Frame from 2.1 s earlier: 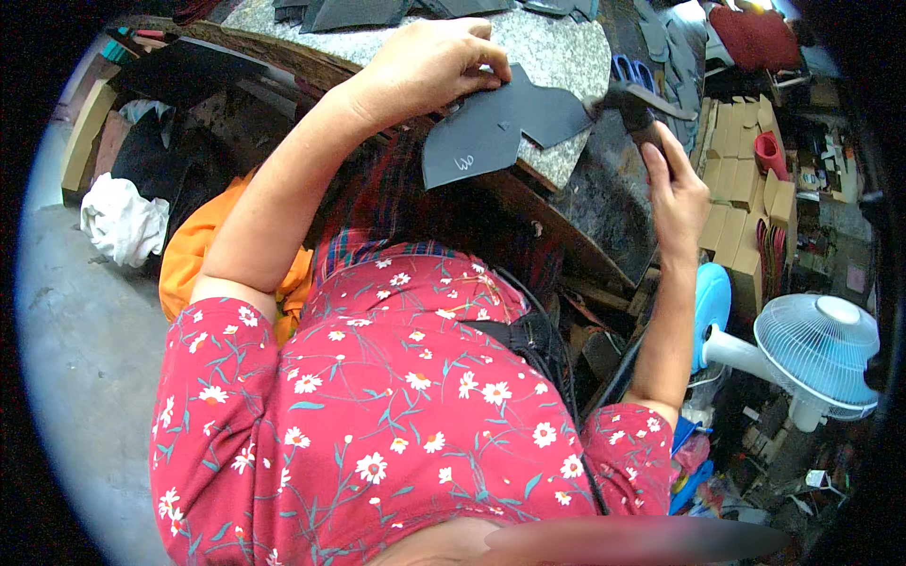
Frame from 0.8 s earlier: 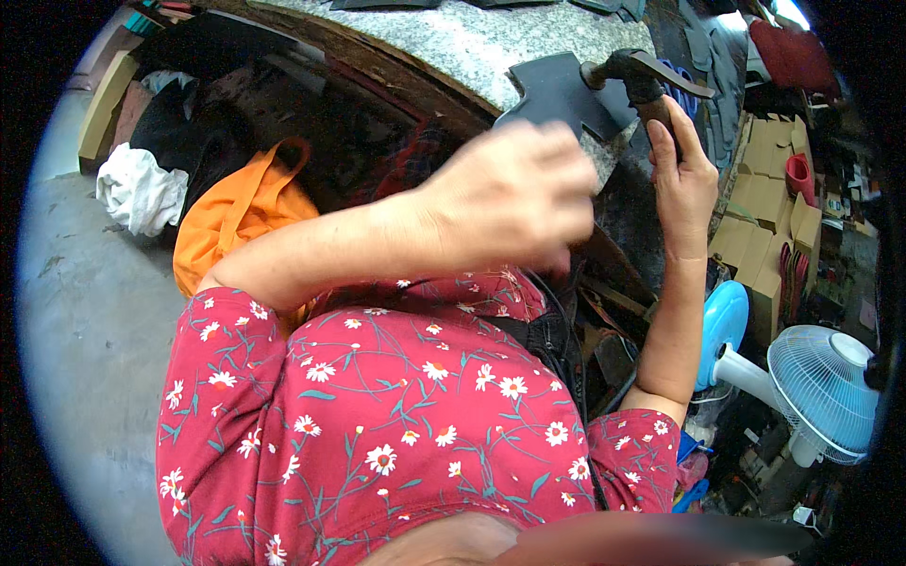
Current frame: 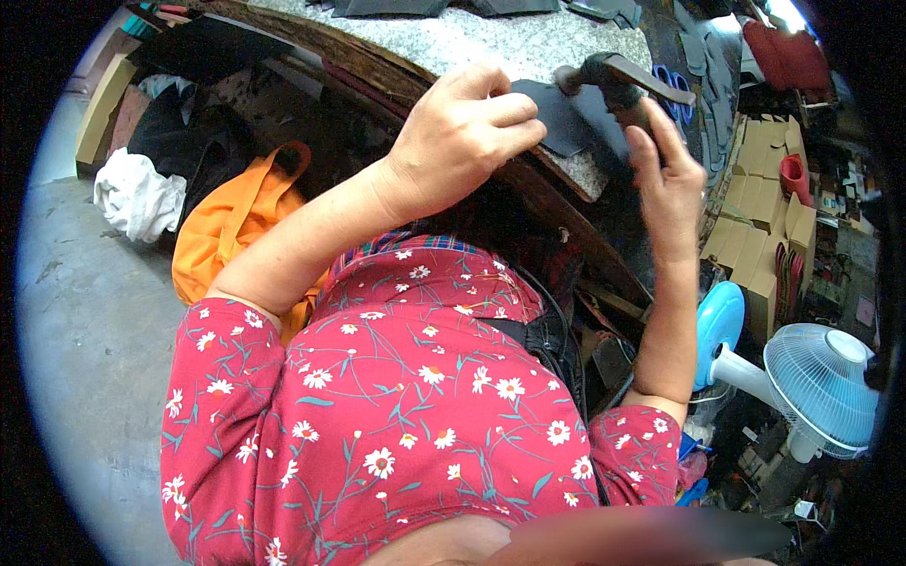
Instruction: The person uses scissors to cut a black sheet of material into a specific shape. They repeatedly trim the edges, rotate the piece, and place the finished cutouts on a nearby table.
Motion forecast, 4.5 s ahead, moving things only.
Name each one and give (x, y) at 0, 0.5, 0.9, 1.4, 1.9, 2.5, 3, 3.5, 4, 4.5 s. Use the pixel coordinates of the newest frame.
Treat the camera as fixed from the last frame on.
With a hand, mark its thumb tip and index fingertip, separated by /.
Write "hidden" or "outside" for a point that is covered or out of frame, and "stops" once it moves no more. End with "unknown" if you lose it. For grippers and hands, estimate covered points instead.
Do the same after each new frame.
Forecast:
hammer with wooden handle: (628, 106) (641, 97) (637, 83) (546, 120) (634, 97) (634, 84) (686, 108) (711, 142) (694, 190) (675, 183)
black notched cutout piece: (578, 125) (586, 122) (581, 118) (584, 119) (587, 120) (586, 120) (582, 116) (571, 110) (612, 123) outside
left hand: (507, 140)/(536, 126) (506, 145)/(538, 126) (489, 148)/(509, 124) (412, 73)/(411, 56) (439, 75)/(442, 57) (520, 126)/(521, 107) (519, 136)/(525, 105) (524, 154)/(516, 104) (505, 102)/(553, 84) outside
right hand: (656, 130)/(665, 104) (655, 120)/(668, 91) (638, 120)/(648, 90) (588, 135)/(603, 99) (644, 132)/(654, 103) (644, 109)/(654, 85) (685, 135)/(696, 111) (686, 171)/(698, 149) (678, 214)/(698, 190) (657, 213)/(675, 183)

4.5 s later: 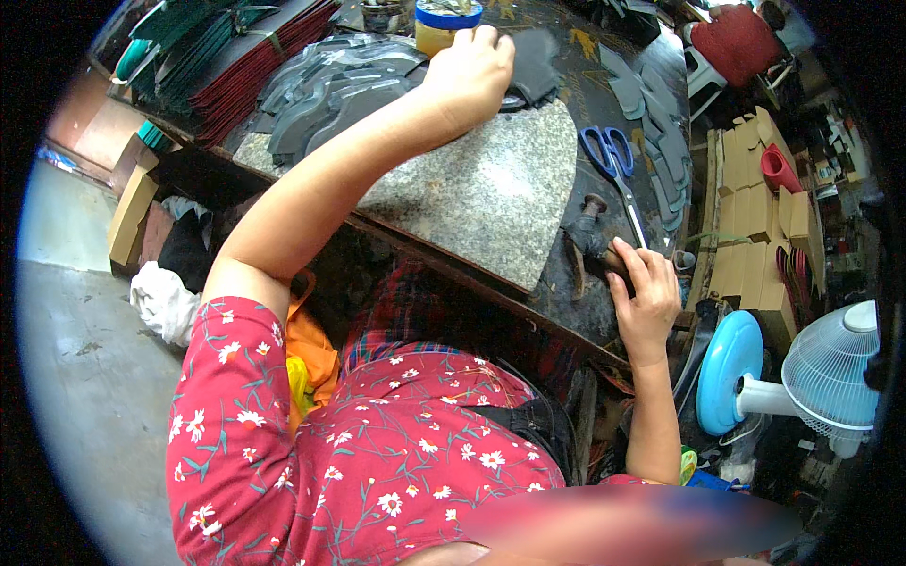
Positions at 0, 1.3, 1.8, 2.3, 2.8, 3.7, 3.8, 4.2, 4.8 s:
blue-handled scissors: (620, 180) (620, 180) (620, 180) (608, 176) (599, 265) (645, 269) (650, 279) (663, 283) (591, 319)
black notched cutout piece: (527, 64) (497, 65) (497, 65) (497, 65) hidden hidden hidden hidden hidden
black notched cutout piece with traced outline: hidden hidden hidden (520, 208) (527, 202) (532, 214) (545, 226) (586, 235) (542, 208)
left hand: (511, 80)/(515, 42) (626, 107)/(622, 102) outside (466, 114)/(467, 132) (477, 159)/(460, 96) (476, 161)/(471, 109) (486, 169)/(483, 121) (533, 286)/(569, 228) (547, 257)/(551, 230)
right hand: (615, 275)/(622, 242) (634, 172)/(652, 149) (636, 171)/(654, 144) (592, 147)/(606, 131) (627, 274)/(613, 254) (635, 305)/(638, 287) (628, 311)/(632, 276) (606, 279)/(636, 243) (593, 357)/(573, 322)

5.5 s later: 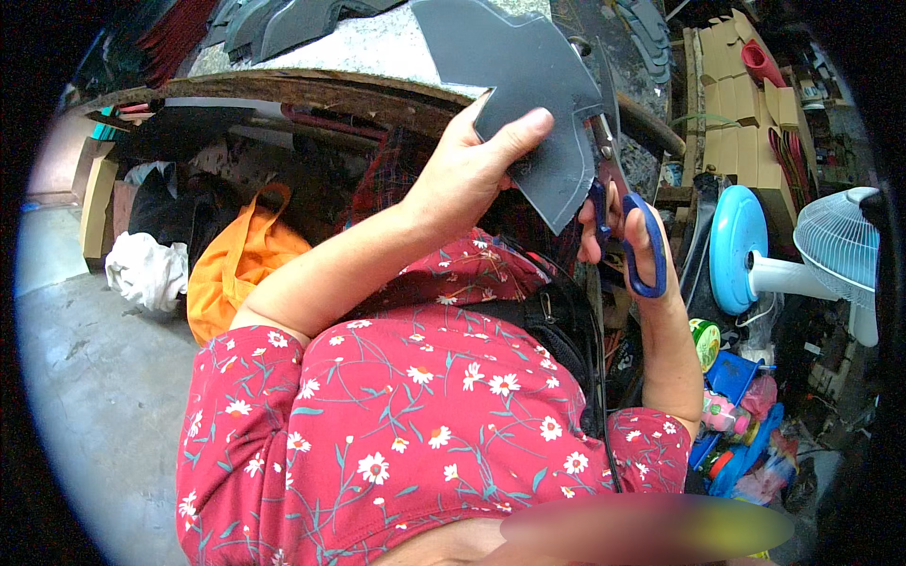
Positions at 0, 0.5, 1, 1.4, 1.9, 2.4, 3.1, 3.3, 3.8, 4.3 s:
blue-handled scissors: (613, 173) (618, 180) (600, 215) (594, 217) (595, 218) (590, 219) (593, 221) (610, 207) (626, 210) (625, 211)
black notched cutout piece with traced outline: (535, 82) (537, 94) (512, 60) (510, 53) (518, 52) (521, 47) (496, 57) (503, 85) (503, 101) (504, 98)
left hand: (541, 114)/(546, 107) (564, 156)/(560, 152) (518, 97)/(517, 75) (516, 90)/(517, 68) (520, 91)/(519, 67) (521, 86)/(516, 55) (502, 86)/(504, 72) (489, 105)/(493, 90) (470, 119)/(465, 77) (468, 117)/(462, 74)
right hand: (639, 213)/(585, 216) (641, 204)/(575, 196) (598, 256)/(585, 257) (582, 266)/(582, 264) (580, 267)/(585, 264) (576, 271)/(584, 269) (595, 266)/(592, 267) (630, 256)/(601, 251) (629, 254)/(623, 258) (628, 256)/(623, 258)

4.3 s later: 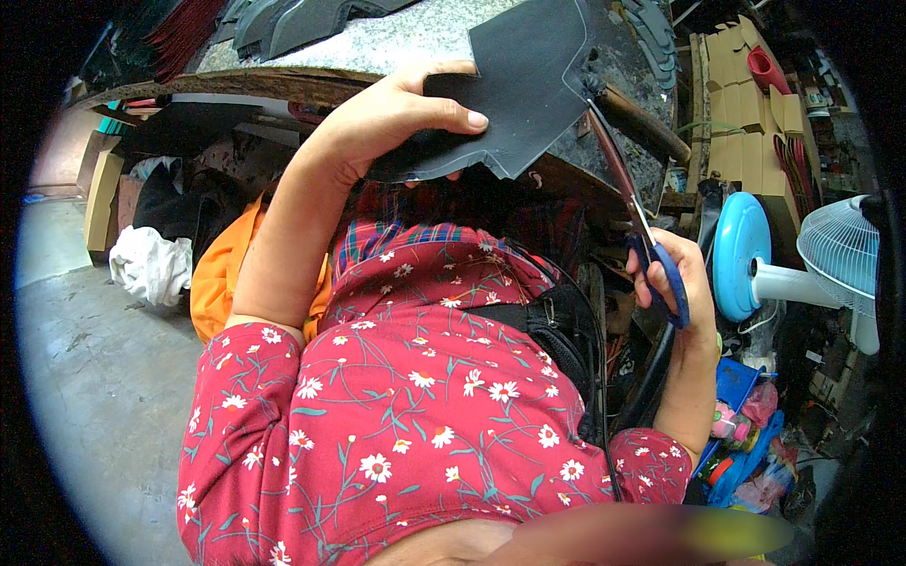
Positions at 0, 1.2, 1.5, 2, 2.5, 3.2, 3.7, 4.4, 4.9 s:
blue-handled scissors: (638, 221) (640, 225) (636, 222) (632, 224) (621, 212) (630, 209) (619, 207) (601, 215) (597, 214)
black notched cutout piece with traced outline: (520, 106) (518, 110) (520, 115) (522, 123) (542, 119) (525, 130) (527, 79) (491, 66) (488, 65)
left hand: (484, 125)/(479, 80) (484, 126)/(477, 83) (485, 132)/(481, 90) (473, 141)/(488, 109) (529, 151)/(510, 105) (455, 64)/(510, 101) (472, 79)/(534, 96) (519, 72)/(548, 80) (518, 74)/(547, 82)
right hand: (639, 267)/(635, 269) (640, 270)/(637, 269) (657, 271)/(627, 269) (677, 275)/(618, 282) (647, 250)/(606, 265) (656, 252)/(618, 261) (625, 249)/(605, 253) (593, 263)/(590, 260) (595, 262)/(587, 263)

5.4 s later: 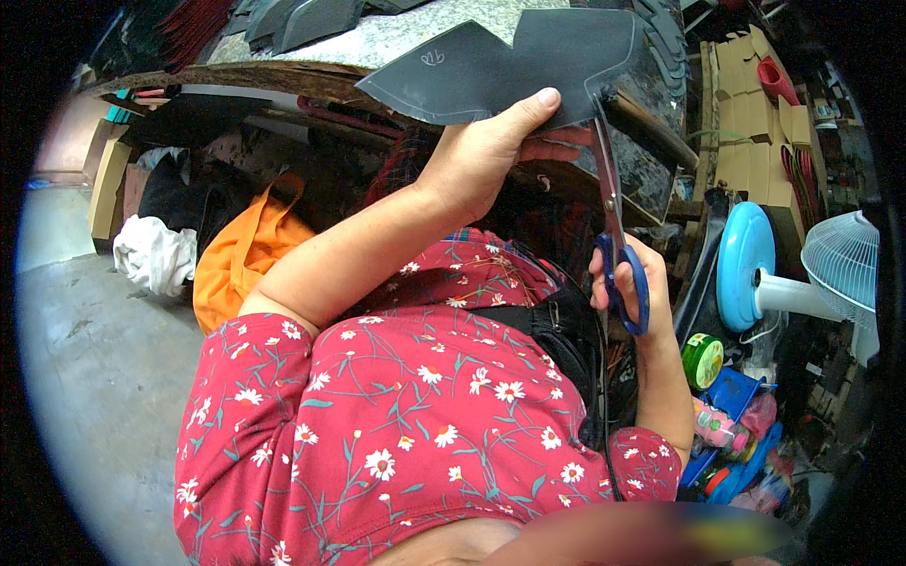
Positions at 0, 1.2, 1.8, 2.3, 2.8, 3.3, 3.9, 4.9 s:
blue-handled scissors: (613, 222) (607, 224) (606, 226) (596, 227) (599, 228) (602, 234) (593, 231) (677, 127)
black notched cutout piece with traced outline: (512, 78) (527, 103) (514, 85) (503, 73) (505, 67) (517, 71) (505, 62) outside
left hand: (549, 90)/(577, 97) (556, 116)/(573, 111) (535, 100)/(550, 115) (543, 94)/(539, 115) (546, 94)/(542, 112) (513, 120)/(543, 87) (531, 97)/(543, 92) (448, 43)/(471, 19)
right hand: (619, 267)/(595, 265) (623, 267)/(585, 271) (627, 269)/(588, 273) (594, 276)/(584, 273) (591, 272)/(587, 275) (590, 278)/(593, 282) (582, 279)/(588, 279) (664, 147)/(648, 151)

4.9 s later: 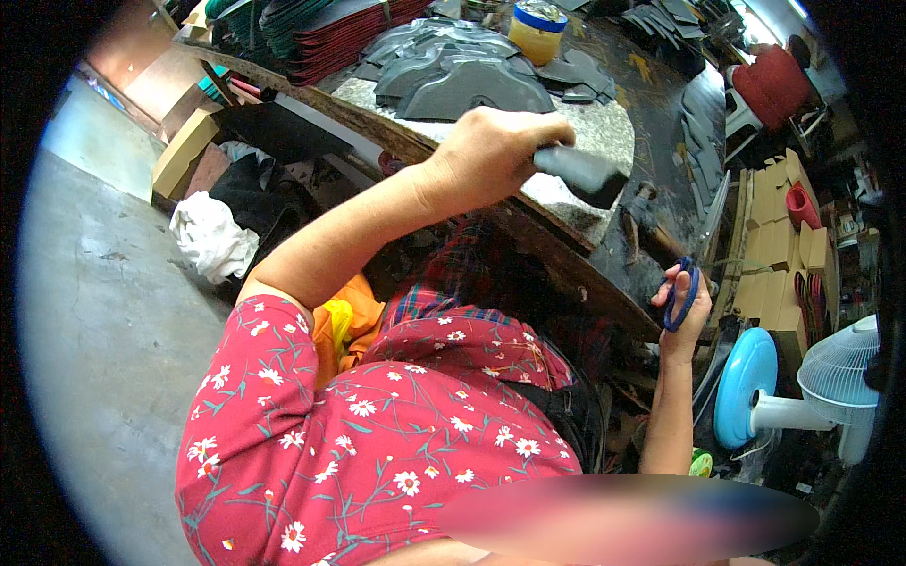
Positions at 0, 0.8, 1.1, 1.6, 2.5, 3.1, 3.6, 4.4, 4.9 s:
blue-handled scissors: (699, 255) (700, 248) (701, 252) (703, 256) (702, 259) (705, 265) (691, 265) (742, 306) (687, 287)
black notched cutout piece with traced outline: (578, 170) (515, 85) (481, 67) stops
black notched cutout piece with traced outline: hidden hidden hidden hidden (654, 171) (650, 184) (642, 99) (674, 186) (675, 169)
left hand: (539, 157)/(562, 142) (487, 108)/(505, 74) (520, 97)/(522, 70) (702, 233)/(715, 186) (628, 171)/(668, 169) (662, 180)/(659, 172) (662, 22)/(660, 17) (679, 149)/(682, 124) (688, 119)/(686, 99)
right hand: (685, 271)/(672, 274) (679, 265)/(668, 268) (692, 266)/(669, 269) (691, 271)/(666, 272) (695, 278)/(663, 277) (693, 290)/(709, 313) (685, 289)/(710, 308) (737, 331)/(749, 351) (680, 312)/(706, 330)

